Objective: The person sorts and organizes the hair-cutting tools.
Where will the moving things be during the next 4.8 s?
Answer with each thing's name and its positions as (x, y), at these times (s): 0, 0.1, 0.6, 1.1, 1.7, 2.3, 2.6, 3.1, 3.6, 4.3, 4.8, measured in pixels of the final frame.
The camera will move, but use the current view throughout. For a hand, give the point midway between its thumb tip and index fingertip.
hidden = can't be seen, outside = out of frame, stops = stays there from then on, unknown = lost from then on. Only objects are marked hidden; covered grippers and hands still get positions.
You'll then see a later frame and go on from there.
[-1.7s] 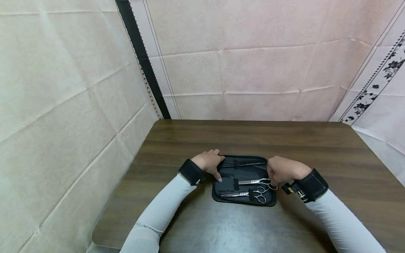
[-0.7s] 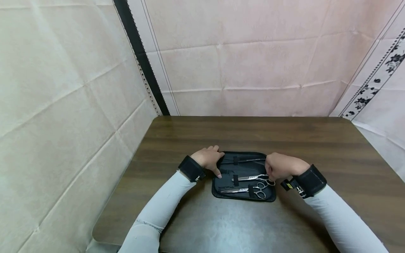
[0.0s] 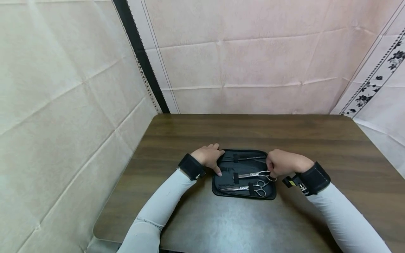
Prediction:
silver hair-cutting scissors: (255, 174) (256, 173) (261, 167) (256, 157) (246, 150) (241, 146) (242, 144) (245, 146) (247, 150) (250, 150) (257, 143)
left hand: (222, 163) (222, 163) (222, 163) (240, 162) (249, 155) (248, 151) (247, 150) (245, 152) (243, 153) (244, 154) (238, 147)
right hand: (274, 174) (276, 172) (279, 168) (276, 161) (260, 157) (250, 158) (247, 158) (247, 154) (245, 152) (243, 153) (249, 145)

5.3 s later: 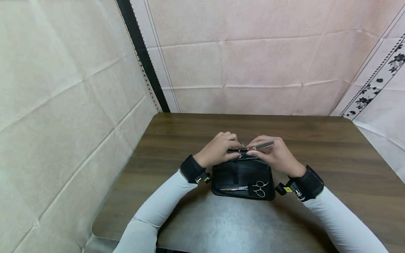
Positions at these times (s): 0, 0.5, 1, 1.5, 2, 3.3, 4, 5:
silver hair-cutting scissors: (254, 148) (246, 148) (225, 160) (213, 169) (212, 170) (216, 173) (220, 175) (224, 176)
left hand: (240, 152) (229, 150) (208, 160) (196, 167) (193, 168) (201, 172) (203, 174) (206, 176)
right hand: (247, 151) (250, 150) (258, 151) (264, 159) stops

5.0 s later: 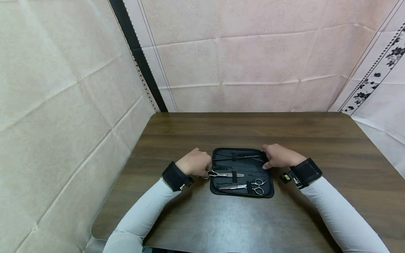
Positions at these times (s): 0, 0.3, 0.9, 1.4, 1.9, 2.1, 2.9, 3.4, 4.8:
silver hair-cutting scissors: (222, 175) (223, 175) (224, 175) (224, 175) (226, 176) (227, 176) (229, 176) (230, 176) (238, 177)
left hand: (205, 176) (205, 176) (207, 177) (206, 176) (208, 176) (210, 177) (214, 178) (215, 178) (221, 179)

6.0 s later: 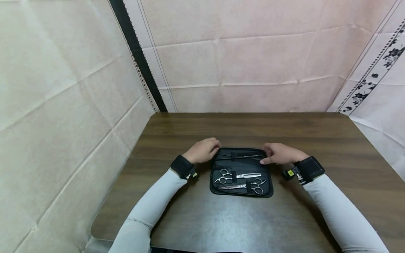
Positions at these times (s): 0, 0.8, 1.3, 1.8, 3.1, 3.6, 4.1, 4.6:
black zippered tool case: (241, 172) (241, 172) (240, 172) (240, 167) (240, 156) (240, 157) (240, 158) (240, 160)
left hand: (219, 150) (216, 146) (216, 146) (217, 141) (216, 134) (216, 135) (216, 138) (219, 142)
right hand: (259, 156) (262, 151) (261, 150) (262, 145) (264, 138) (265, 139) (264, 139) (260, 143)

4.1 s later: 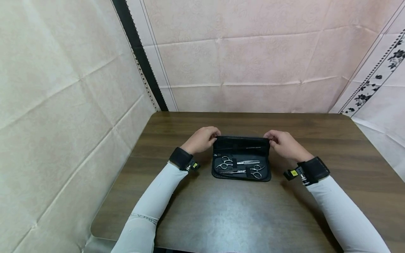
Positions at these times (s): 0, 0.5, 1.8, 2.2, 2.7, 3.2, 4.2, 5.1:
black zippered tool case: (241, 158) (241, 161) (241, 164) stops
left hand: (217, 138) (221, 142) (214, 152) (216, 151) (216, 152) (215, 155) (222, 162) (225, 165)
right hand: (266, 140) (262, 144) (263, 150) (263, 150) (263, 151) (263, 154) (262, 161) (255, 165)

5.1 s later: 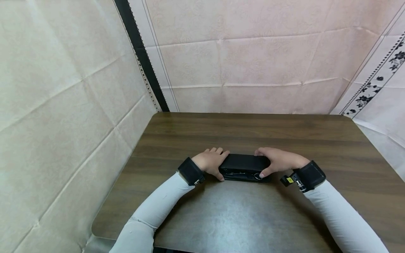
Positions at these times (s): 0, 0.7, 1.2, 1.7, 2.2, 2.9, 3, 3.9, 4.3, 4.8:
left hand: (226, 165) (224, 168) (225, 168) (225, 166) (223, 164) (209, 157) stops

